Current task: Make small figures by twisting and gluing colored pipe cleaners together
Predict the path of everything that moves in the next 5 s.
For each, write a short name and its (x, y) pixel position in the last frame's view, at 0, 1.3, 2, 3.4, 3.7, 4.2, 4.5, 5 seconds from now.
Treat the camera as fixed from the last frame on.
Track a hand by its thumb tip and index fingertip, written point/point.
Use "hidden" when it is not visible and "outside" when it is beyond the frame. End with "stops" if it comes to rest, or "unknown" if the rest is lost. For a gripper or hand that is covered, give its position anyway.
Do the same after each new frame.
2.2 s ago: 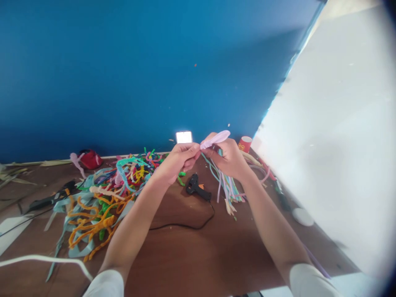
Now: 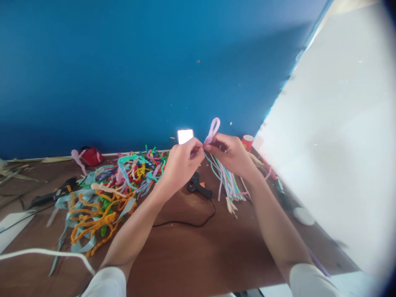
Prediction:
looped lilac pipe cleaner figure: (212, 132) (194, 133) (190, 134) (192, 165) stops
black hot glue gun: (197, 186) (197, 186) (194, 184) (209, 173) (207, 174) stops
left hand: (202, 150)/(203, 154) (195, 142)/(197, 141) (195, 141)/(195, 145) (193, 170)/(195, 173) stops
right hand: (205, 147)/(208, 151) (207, 163)/(192, 158) (197, 194)/(201, 182) (201, 175)/(204, 181) (199, 178)/(203, 183) stops

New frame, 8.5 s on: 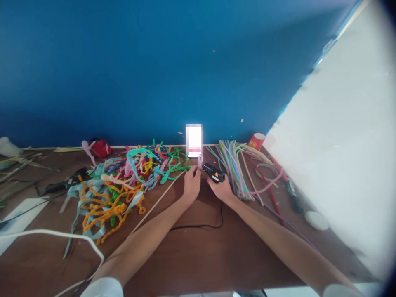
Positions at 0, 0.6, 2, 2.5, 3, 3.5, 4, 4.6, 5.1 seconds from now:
looped lilac pipe cleaner figure: (200, 162) (200, 161) (195, 162) (198, 165) (198, 164) (195, 163) (196, 164) (195, 164) (216, 189)
left hand: (199, 169)/(203, 171) (199, 168)/(202, 173) (200, 168)/(199, 171) (209, 171)/(203, 172) (210, 173)/(202, 172) (209, 172)/(201, 171) (210, 172)/(204, 170) (207, 170)/(201, 173) (204, 183)/(213, 170)

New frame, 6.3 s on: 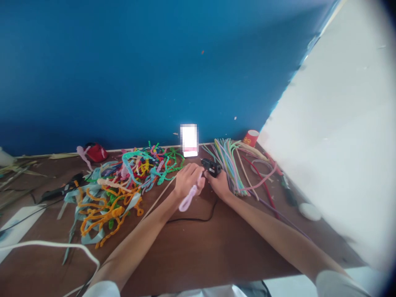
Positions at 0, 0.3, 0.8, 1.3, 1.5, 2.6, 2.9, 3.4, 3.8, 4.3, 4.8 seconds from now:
looped lilac pipe cleaner figure: (189, 196) (182, 178) (195, 187) (198, 190) (197, 191) (203, 196) (206, 196) (206, 195) (201, 192) (176, 159) (197, 158)
left hand: (205, 175)/(204, 173) (196, 163)/(199, 168) (208, 172)/(209, 170) (206, 173)/(211, 169) (206, 173)/(210, 168) (202, 174)/(205, 174) (202, 174)/(204, 173) (200, 173)/(204, 174) (203, 171)/(205, 172) (191, 167)/(193, 170) (195, 167)/(197, 173)

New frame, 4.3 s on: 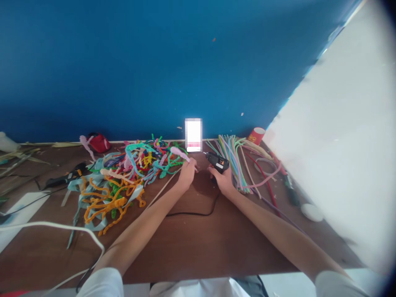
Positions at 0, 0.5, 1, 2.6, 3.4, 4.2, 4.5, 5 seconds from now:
looped lilac pipe cleaner figure: (179, 153) (201, 153) (203, 156) (195, 156) (161, 132) (206, 148) (210, 150) (217, 146)
black hot glue gun: (217, 162) (218, 162) (216, 162) (214, 163) (202, 171) (207, 176) stops
left hand: (194, 162)/(196, 165) (198, 162)/(200, 168) (198, 166)/(200, 166) (194, 162)/(195, 164) (167, 145)/(164, 143) (201, 157)/(203, 159) (206, 155)/(208, 160) (220, 153)/(215, 156)
right hand: (209, 167)/(210, 169) (209, 167)/(210, 168) (208, 168)/(209, 169) (208, 168)/(208, 169) (202, 178)/(206, 170) (219, 161)/(222, 155) (232, 152)/(234, 153) (257, 123)/(252, 117)

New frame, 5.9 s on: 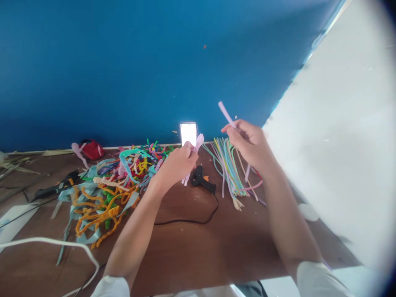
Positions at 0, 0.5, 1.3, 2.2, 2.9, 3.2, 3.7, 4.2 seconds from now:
looped lilac pipe cleaner figure: (199, 143) (199, 140) (198, 136) (206, 138) (207, 138) (208, 141) (218, 164) (211, 146)
straight lilac pipe cleaner: (235, 128) (230, 127) (220, 132) (211, 145) (211, 145) (208, 147) (214, 157) (273, 159)
left hand: (198, 153)/(196, 156) (200, 150)/(199, 151) (199, 145)/(199, 148) (204, 146)/(205, 152) (204, 142)/(205, 153) (204, 144)/(203, 155) (215, 162)/(207, 173) (206, 150)/(205, 161)
right hand: (230, 128)/(223, 134) (226, 130)/(216, 133) (221, 133)/(215, 144) (208, 145)/(210, 152) (209, 148)/(215, 155) (208, 150)/(210, 153) (212, 153)/(219, 155) (215, 154)/(214, 160)

